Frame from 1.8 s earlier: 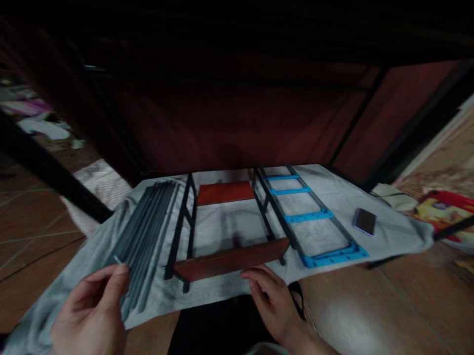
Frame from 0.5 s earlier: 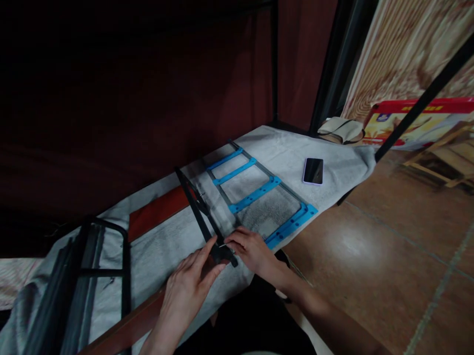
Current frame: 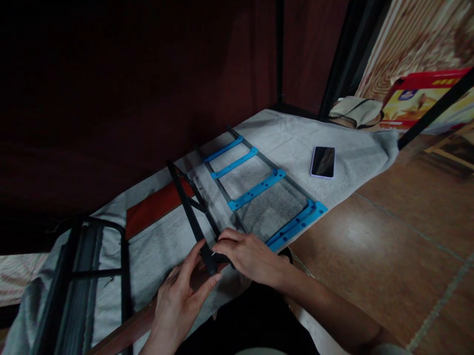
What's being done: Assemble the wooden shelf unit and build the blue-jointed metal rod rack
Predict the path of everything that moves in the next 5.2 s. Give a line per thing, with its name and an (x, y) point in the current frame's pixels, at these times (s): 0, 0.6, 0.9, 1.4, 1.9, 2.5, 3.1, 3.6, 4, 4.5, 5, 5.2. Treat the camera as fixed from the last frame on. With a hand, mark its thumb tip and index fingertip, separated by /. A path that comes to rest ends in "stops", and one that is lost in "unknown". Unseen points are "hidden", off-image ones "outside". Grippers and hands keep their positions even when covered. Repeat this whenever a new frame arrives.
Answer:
black metal shelf frame with wooden board: (148, 316) (136, 328) (134, 330) (136, 329) (135, 330) (135, 330) (134, 331) (136, 329) (135, 330) (137, 328) (138, 326) (140, 321)
left hand: (212, 272)/(203, 243) (201, 268)/(208, 260) (199, 269)/(209, 259) (199, 269)/(208, 269) (200, 270)/(207, 268) (199, 271)/(208, 265) stops
right hand: (220, 256)/(214, 260) (216, 252)/(211, 253) (213, 253)/(211, 251) (211, 250)/(215, 254) (213, 249)/(220, 257) (206, 258)/(213, 257) (208, 252)/(219, 264) (207, 253)/(217, 262) (207, 254)/(217, 260) (206, 253)/(216, 260) (207, 251)/(216, 264) (208, 255)/(212, 261)

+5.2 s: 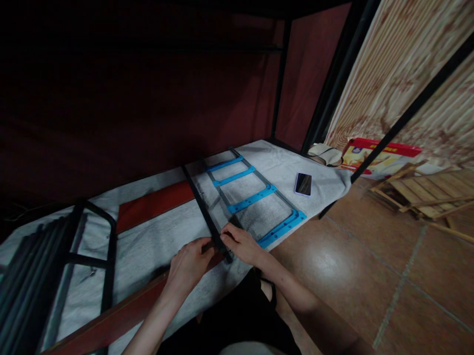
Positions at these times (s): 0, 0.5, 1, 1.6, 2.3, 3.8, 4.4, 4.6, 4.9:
black metal shelf frame with wooden board: (142, 301) (146, 298) (141, 302) (134, 310) (136, 309) (141, 306) (119, 310) (108, 316) (107, 318)
left hand: (211, 247)/(216, 246) (212, 246)/(217, 246) (212, 247)/(217, 246) (213, 247)/(216, 249) (211, 248)/(216, 249) (221, 246)/(213, 252) (217, 248)/(210, 253) (216, 250)/(208, 254) (216, 250)/(207, 255)

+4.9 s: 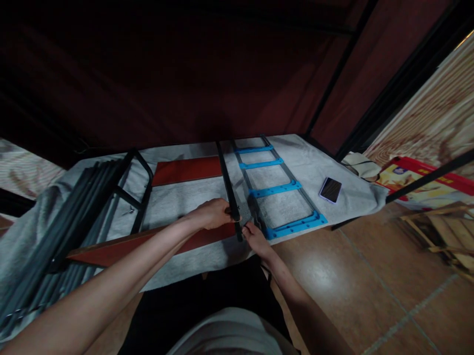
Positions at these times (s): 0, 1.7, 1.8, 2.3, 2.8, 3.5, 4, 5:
left hand: (241, 222)/(231, 224) (238, 226)/(230, 227) (238, 226)/(230, 227) (237, 230)/(229, 231) (237, 233)/(230, 232) stops

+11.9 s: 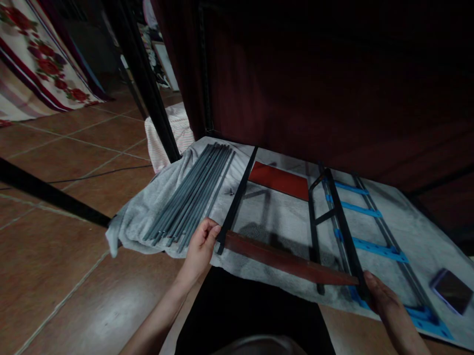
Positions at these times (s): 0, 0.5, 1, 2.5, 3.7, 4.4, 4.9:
black metal shelf frame with wooden board: (285, 261) (280, 257) (277, 254) (247, 178) (246, 181) (240, 185) (240, 185)
left hand: (220, 226)/(217, 235) (218, 223)/(218, 232) (232, 182)/(229, 182) (252, 167)/(249, 165) (253, 156)/(252, 155) (244, 175)/(246, 175) (235, 178)/(237, 179)
right hand: (363, 273)/(353, 278) (361, 269)/(354, 276) (359, 226)/(353, 232) (275, 171)/(277, 170) (286, 171)/(282, 167) (282, 172)/(280, 167) (270, 167)/(266, 165)

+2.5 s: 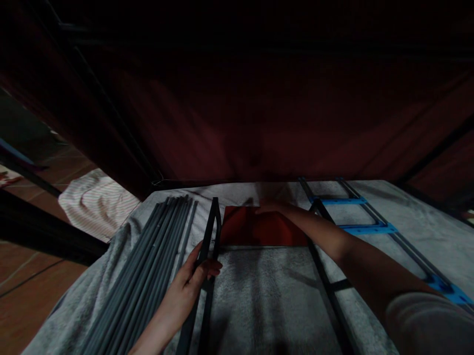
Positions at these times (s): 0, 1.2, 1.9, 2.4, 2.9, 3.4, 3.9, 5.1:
black metal shelf frame with wooden board: (207, 276) (198, 308) (197, 298) stops
red-brown wooden shelf board: (263, 227) (270, 236) (266, 236) (264, 239) (265, 237) (263, 241) (253, 238) (264, 236)
small metal screw: hidden hidden hidden hidden hidden (198, 291) (192, 228) (199, 228)
left hand: (209, 259)/(210, 242) (209, 230)/(212, 220) (211, 248)/(214, 246) (199, 259)/(202, 258) (186, 278)/(188, 276) (199, 299)/(200, 294) (192, 225)/(191, 225) (205, 223)/(202, 223)
right hand: (255, 214)/(258, 209) (267, 227)/(261, 220) (263, 230)/(258, 219) (243, 228)/(239, 222) (243, 228)/(238, 224) (243, 228)/(241, 219) (237, 226)/(228, 217) (221, 227)/(211, 224)

